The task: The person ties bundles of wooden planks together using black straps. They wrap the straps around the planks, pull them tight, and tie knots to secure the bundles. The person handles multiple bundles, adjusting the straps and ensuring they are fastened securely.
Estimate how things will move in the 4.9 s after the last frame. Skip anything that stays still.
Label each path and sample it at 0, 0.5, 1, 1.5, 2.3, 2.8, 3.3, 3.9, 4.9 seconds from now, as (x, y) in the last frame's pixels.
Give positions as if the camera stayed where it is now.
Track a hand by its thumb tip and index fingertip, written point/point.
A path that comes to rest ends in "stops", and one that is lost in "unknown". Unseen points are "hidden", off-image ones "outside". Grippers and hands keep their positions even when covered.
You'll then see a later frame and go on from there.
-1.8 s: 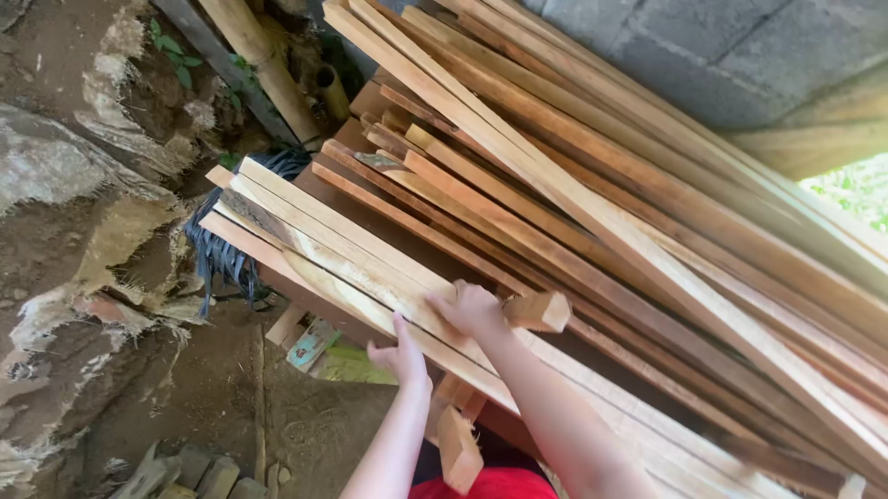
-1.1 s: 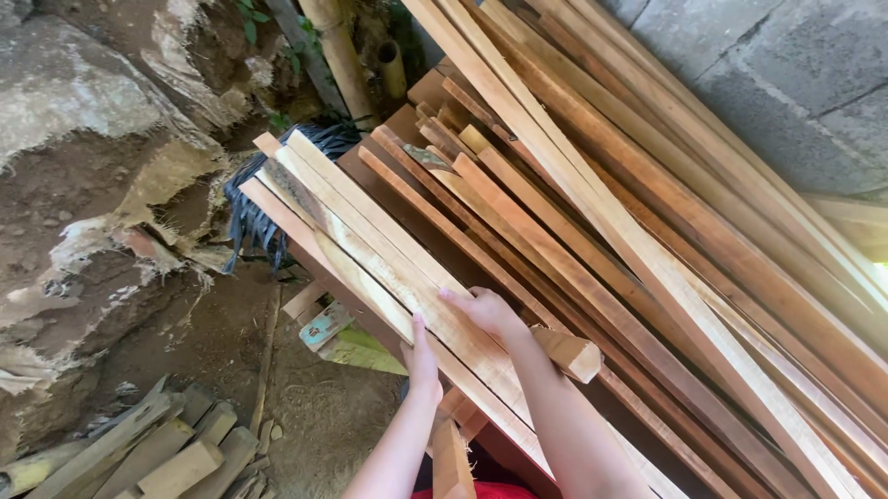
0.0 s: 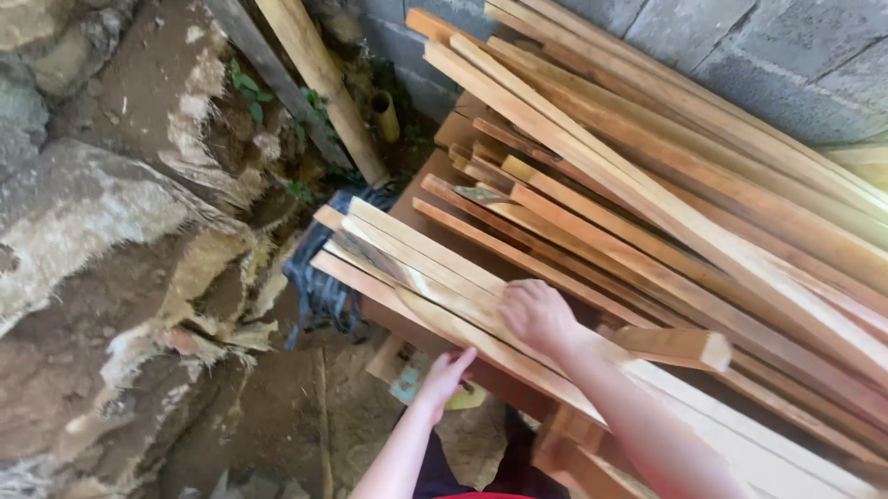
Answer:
bundle of pale wooden planks: (541, 353) (547, 353) (547, 353) (547, 353) (547, 353) (547, 353) (555, 362) (552, 371) (557, 372)
black strap: hidden hidden (323, 283) (326, 285) (408, 224) (570, 305) (559, 302) (586, 365) (586, 378)
left hand: (472, 349)/(469, 353) (343, 298)/(342, 295) (331, 279)/(323, 276) (325, 281)/(323, 281) (401, 345)/(403, 341) (471, 355)/(460, 354) (491, 335)/(489, 341) (463, 358)/(483, 343) (467, 351)/(486, 336)
right hand: (501, 310)/(506, 294) (363, 310)/(368, 307) (325, 307)/(333, 302) (323, 294)/(334, 286) (404, 246)/(402, 247) (547, 297)/(558, 295) (554, 300)/(554, 302) (545, 306)/(539, 297) (536, 296)/(537, 313)

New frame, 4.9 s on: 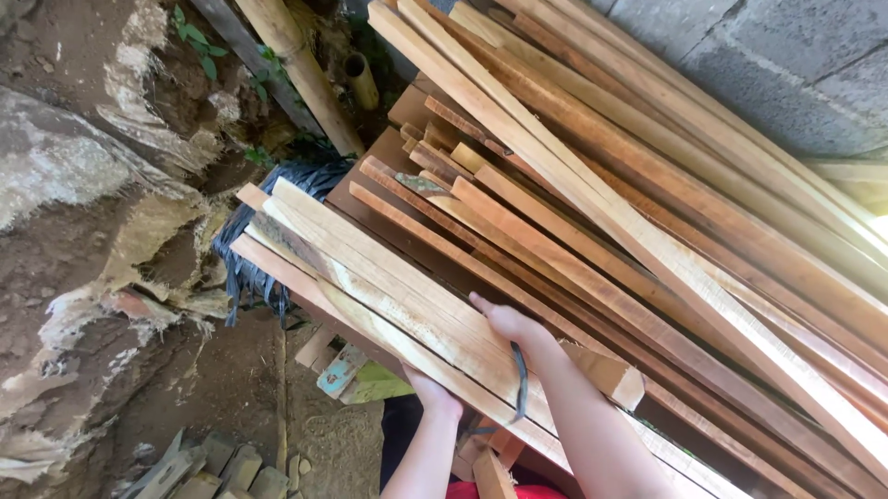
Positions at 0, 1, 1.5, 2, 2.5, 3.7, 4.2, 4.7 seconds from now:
bundle of pale wooden planks: (497, 371) (494, 362) (490, 370) (508, 387) stops
black strap: (522, 381) (477, 401) (490, 383) (468, 362) (477, 374) (530, 331) (513, 331) (489, 328)
left hand: (398, 352)/(426, 332) (438, 361)/(449, 352) (442, 381)/(445, 371) (443, 401)/(441, 395) (437, 428)/(427, 421) (494, 392)/(494, 383) (514, 363)/(512, 356) (513, 355)/(512, 345)
right hand: (470, 295)/(477, 310) (512, 372)/(520, 342) (520, 392)/(506, 374) (513, 325)/(515, 320) (514, 332)/(510, 330) (526, 334)/(511, 339) (515, 342)/(497, 337) (504, 343)/(500, 332)

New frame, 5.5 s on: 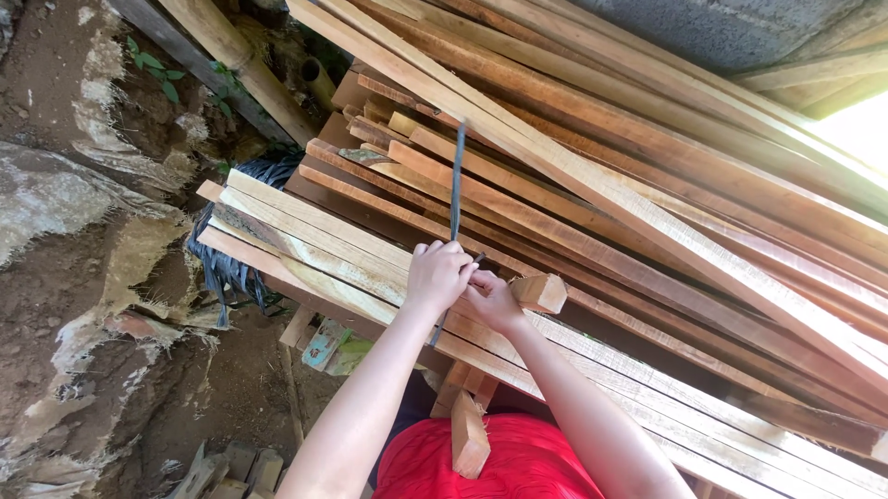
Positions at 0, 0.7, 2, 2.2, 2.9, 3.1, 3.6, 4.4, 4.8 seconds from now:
black strap: (454, 245) (447, 270) (437, 283) (442, 278) (450, 277) (451, 298) (459, 249) (449, 279) (448, 280)
left hand: (472, 264)/(466, 270) (456, 274)/(459, 278) (451, 287)/(455, 285) (456, 278)/(457, 276) (457, 275)/(462, 270) (457, 300)/(460, 295) (465, 244)/(469, 262) (454, 283)/(455, 298) (452, 284)/(453, 303)
right hand: (463, 285)/(459, 280) (473, 269)/(467, 274) (463, 297)/(456, 279) (468, 275)/(464, 271) (474, 255)/(468, 265) (475, 257)/(468, 266) (475, 253)/(476, 264) (466, 256)/(460, 268) (466, 257)/(462, 268)

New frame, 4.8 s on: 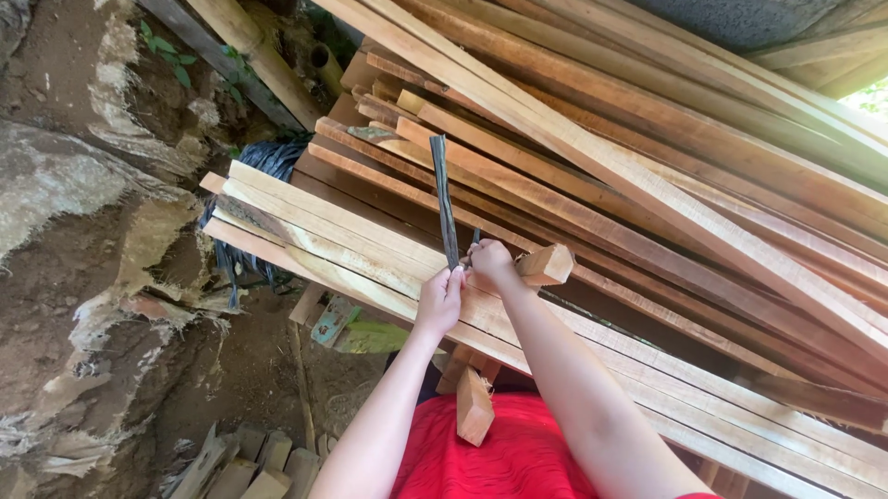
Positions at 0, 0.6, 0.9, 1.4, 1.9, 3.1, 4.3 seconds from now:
black strap: (455, 266) (447, 268) (459, 246) (461, 285) (464, 284) (465, 300) (463, 294)
left hand: (459, 269)/(460, 288) (452, 268)/(455, 286) (463, 245)/(466, 265) (460, 285)/(460, 289) (461, 285)/(462, 292) (465, 299)/(462, 297) (463, 290)/(462, 296)
right hand: (472, 244)/(469, 255) (472, 250)/(464, 260) (464, 261)/(466, 272) (464, 248)/(461, 253) (469, 252)/(463, 257) (462, 243)/(455, 256) (463, 254)/(461, 263)

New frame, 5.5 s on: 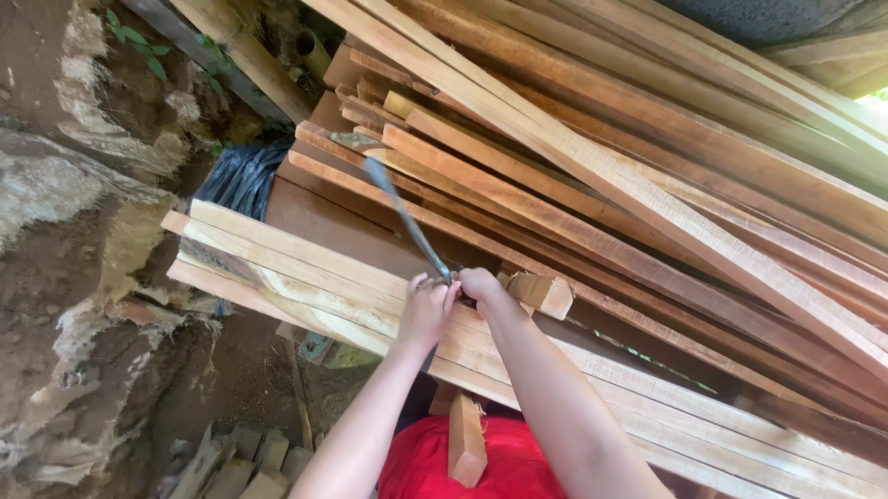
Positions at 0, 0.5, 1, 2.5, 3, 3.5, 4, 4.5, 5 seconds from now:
black strap: (448, 280) (452, 306) (453, 311) (464, 287) (460, 278) (463, 285) (451, 286) stops
left hand: (457, 285)/(456, 292) (462, 316)/(459, 314) (465, 321)/(459, 313) (459, 292)/(454, 293) (459, 290)/(456, 295) (459, 294)/(456, 300) (451, 296)/(448, 308) stops

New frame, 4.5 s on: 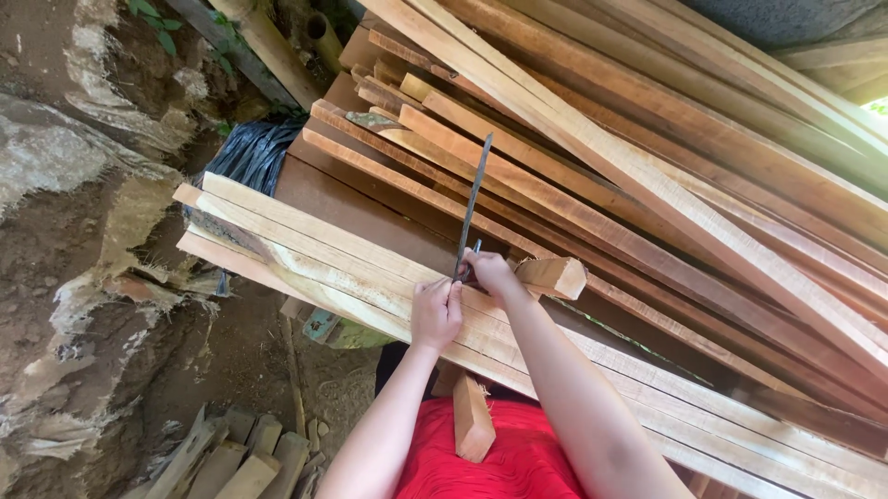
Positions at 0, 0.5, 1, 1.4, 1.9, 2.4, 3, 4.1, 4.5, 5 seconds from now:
right hand: (466, 249)/(462, 266) (463, 272)/(461, 275) (470, 253)/(462, 265) (464, 255)/(458, 263) (463, 258)/(459, 263) (463, 254)/(458, 259) (465, 254)/(461, 263) (470, 254)/(466, 257) (465, 251)/(463, 256) (474, 245)/(464, 257)

